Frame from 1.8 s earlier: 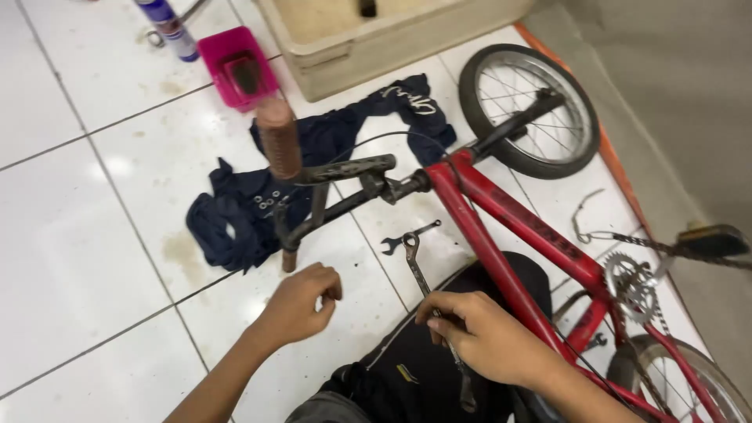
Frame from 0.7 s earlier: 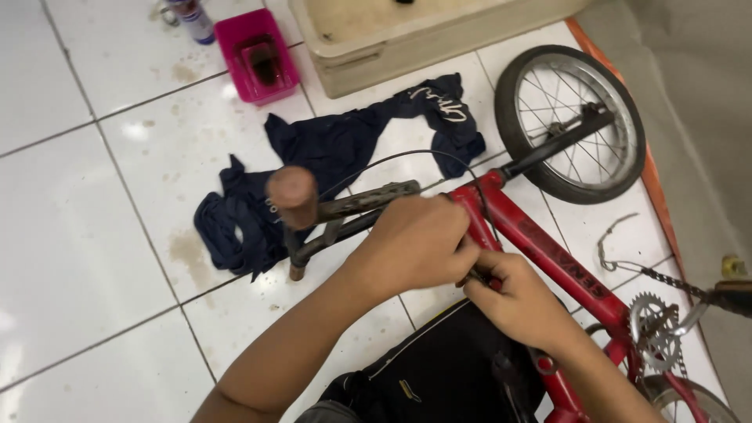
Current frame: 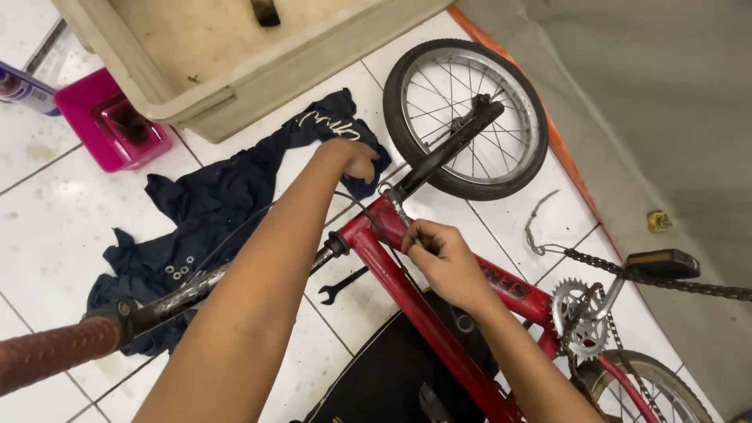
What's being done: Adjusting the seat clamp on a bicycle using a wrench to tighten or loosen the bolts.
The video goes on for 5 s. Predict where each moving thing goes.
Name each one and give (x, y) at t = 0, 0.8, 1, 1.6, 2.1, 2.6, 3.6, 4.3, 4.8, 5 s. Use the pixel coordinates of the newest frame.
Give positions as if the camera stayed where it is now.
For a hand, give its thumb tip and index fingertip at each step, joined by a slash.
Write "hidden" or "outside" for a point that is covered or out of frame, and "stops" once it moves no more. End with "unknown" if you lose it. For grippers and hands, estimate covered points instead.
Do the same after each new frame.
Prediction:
red children's bicycle: (511, 294) (511, 294) (511, 294) (511, 294) (511, 294) (511, 294) (511, 294) (541, 351) (561, 370) (566, 366)
long double ring wrench: (425, 254) (500, 288) (596, 303) outside outside outside outside outside outside outside
navy rag with white lettering: (337, 132) (473, 166) (546, 249) outside outside outside (508, 420) (515, 390) outside (541, 420)
left hand: (363, 178)/(373, 161) (439, 140)/(480, 101) (541, 255)/(607, 233) outside outside outside outside outside outside outside/(541, 379)
right hand: (415, 251)/(401, 253) (461, 262)/(468, 230) (550, 290)/(569, 284) outside outside outside outside outside outside outside

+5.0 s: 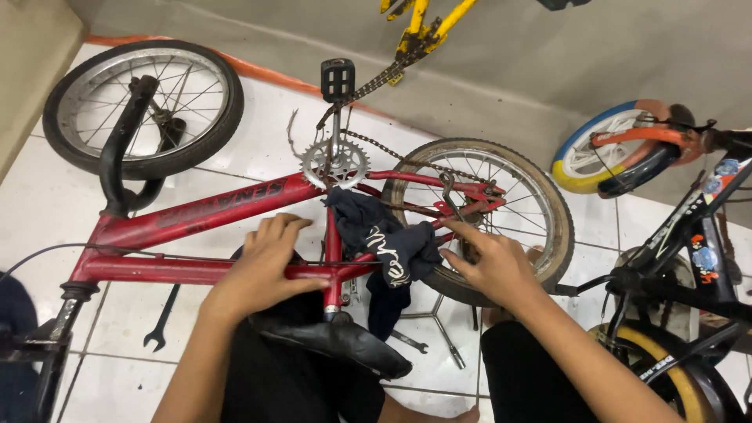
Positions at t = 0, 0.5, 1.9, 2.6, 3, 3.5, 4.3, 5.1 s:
red children's bicycle: (286, 197) (280, 197) (284, 193) (300, 186) (289, 184) (292, 184) (287, 184) (284, 193)
long double ring wrench: (472, 244) (440, 207) (433, 214) (404, 164) (399, 166) (400, 170) (393, 162) (544, 219)
left hand: (323, 287)/(309, 223) (245, 251)/(242, 266) (268, 217)/(246, 174) (277, 214)/(262, 203) (260, 214)/(258, 198) (262, 214)/(258, 191) (254, 208)/(261, 178) (467, 226)/(460, 185)
right hand: (445, 257)/(442, 225) (430, 204)/(408, 197) (433, 217)/(413, 214) (397, 165)/(385, 157) (384, 156)/(383, 159) (390, 158)/(390, 160) (387, 149)/(382, 150) (530, 203)/(525, 199)

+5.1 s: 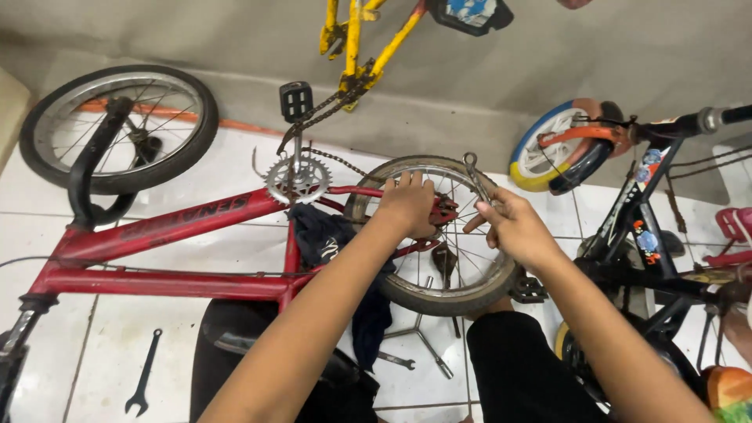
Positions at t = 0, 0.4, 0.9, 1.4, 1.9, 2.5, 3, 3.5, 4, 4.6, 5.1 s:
long double ring wrench: (496, 216) (505, 234) (506, 223) (511, 223) (509, 220) (438, 261) (508, 203) (513, 211) (509, 217) (500, 241) (426, 250)
left hand: (431, 230)/(423, 192) (430, 231)/(415, 202) (424, 232)/(413, 206) (419, 234)/(416, 193) (417, 240)/(430, 197) (416, 244)/(427, 197) (416, 243)/(429, 197) (417, 243)/(429, 196) (415, 245)/(435, 199) (419, 243)/(430, 192) (413, 234)/(429, 191)
right hand: (482, 203)/(478, 200) (487, 220)/(473, 221) (486, 215)/(479, 215) (487, 218)/(477, 216) (488, 215)/(478, 216) (434, 229)/(423, 241) (481, 197)/(483, 190) (491, 211)/(483, 207) (488, 214)/(479, 212) (476, 230)/(477, 247) (433, 221)/(419, 244)

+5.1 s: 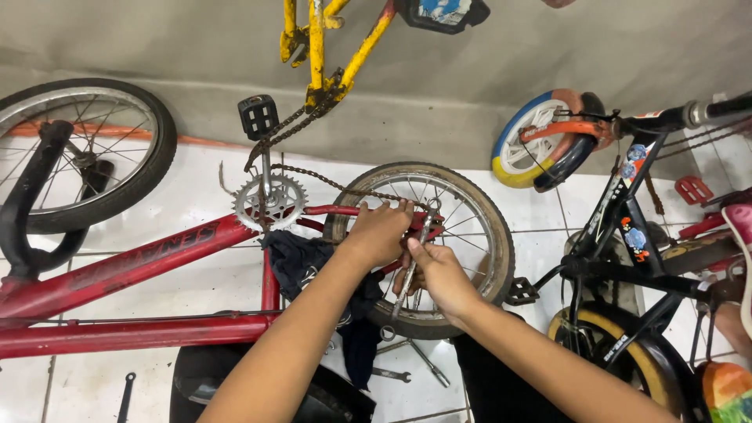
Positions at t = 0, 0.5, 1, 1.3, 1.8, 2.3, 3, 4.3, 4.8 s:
long double ring wrench: (410, 270) (502, 226) (496, 220) (495, 218) (494, 215) (487, 246) (432, 280) (494, 221) (490, 245)
left hand: (396, 251)/(409, 203) (402, 261)/(410, 181) (403, 263)/(424, 208) (402, 261)/(419, 212) (398, 258)/(418, 216) (397, 257)/(411, 204) (392, 251)/(410, 202) (400, 262)/(418, 214) (395, 252)/(419, 212)
right hand: (415, 239)/(403, 264) (471, 212)/(468, 227) (472, 219)/(470, 223) (474, 214)/(471, 220) (473, 215)/(470, 216) (465, 235)/(457, 234) (434, 233)/(426, 255) (466, 217)/(457, 217) (460, 226)/(450, 240)

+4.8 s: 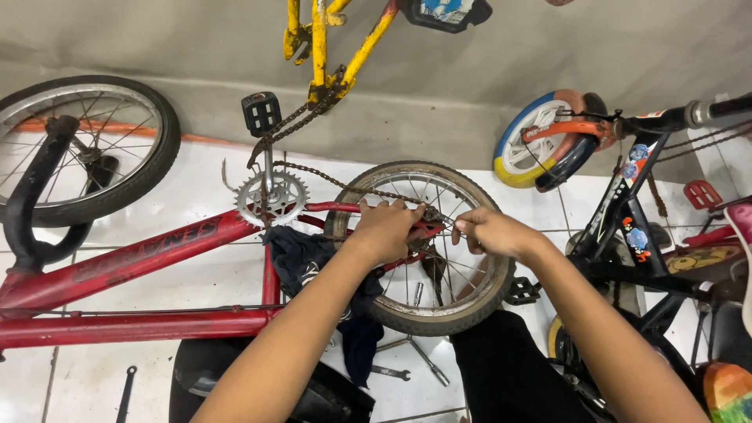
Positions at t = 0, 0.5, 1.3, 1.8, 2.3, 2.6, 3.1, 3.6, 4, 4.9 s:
long double ring wrench: (490, 243) (435, 278) (493, 232) (491, 229) (477, 269) (413, 278) (430, 267) (496, 221) (497, 217) (494, 231)
left hand: (395, 249)/(420, 209) (389, 251)/(413, 197) (395, 257)/(428, 193) (395, 254)/(427, 201) (394, 255)/(428, 203) (397, 255)/(425, 200) (394, 256)/(412, 187) (396, 260)/(429, 184) (397, 260)/(424, 206) (391, 249)/(419, 209)
right hand: (460, 224)/(450, 238) (431, 234)/(421, 245) (461, 216)/(457, 225) (462, 220)/(454, 224) (448, 232)/(445, 252) (415, 230)/(407, 246) (427, 221)/(419, 235) (465, 214)/(458, 214) (460, 215)/(452, 219) (457, 222)/(447, 227)

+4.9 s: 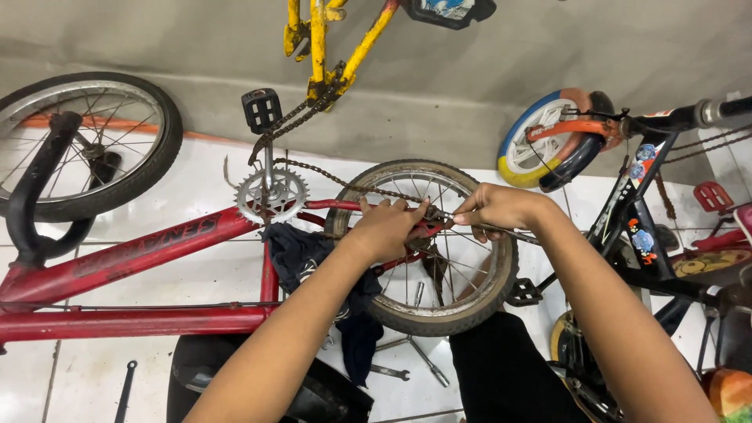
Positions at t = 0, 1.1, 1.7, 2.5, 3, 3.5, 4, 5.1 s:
long double ring wrench: (499, 230) (397, 263) (476, 233) (499, 212) (498, 215) (426, 277) (478, 239) (495, 227)
left hand: (395, 246)/(423, 206) (386, 242)/(409, 198) (396, 254)/(411, 181) (400, 259)/(423, 207) (399, 256)/(421, 211) (392, 256)/(410, 192) (397, 260)/(411, 191) (401, 256)/(422, 207)
right hand: (462, 221)/(451, 225) (410, 229)/(400, 251) (453, 203)/(445, 211) (457, 205)/(459, 225) (454, 212)/(456, 228) (429, 221)/(421, 242) (456, 199)/(451, 214) (450, 213)/(453, 232)

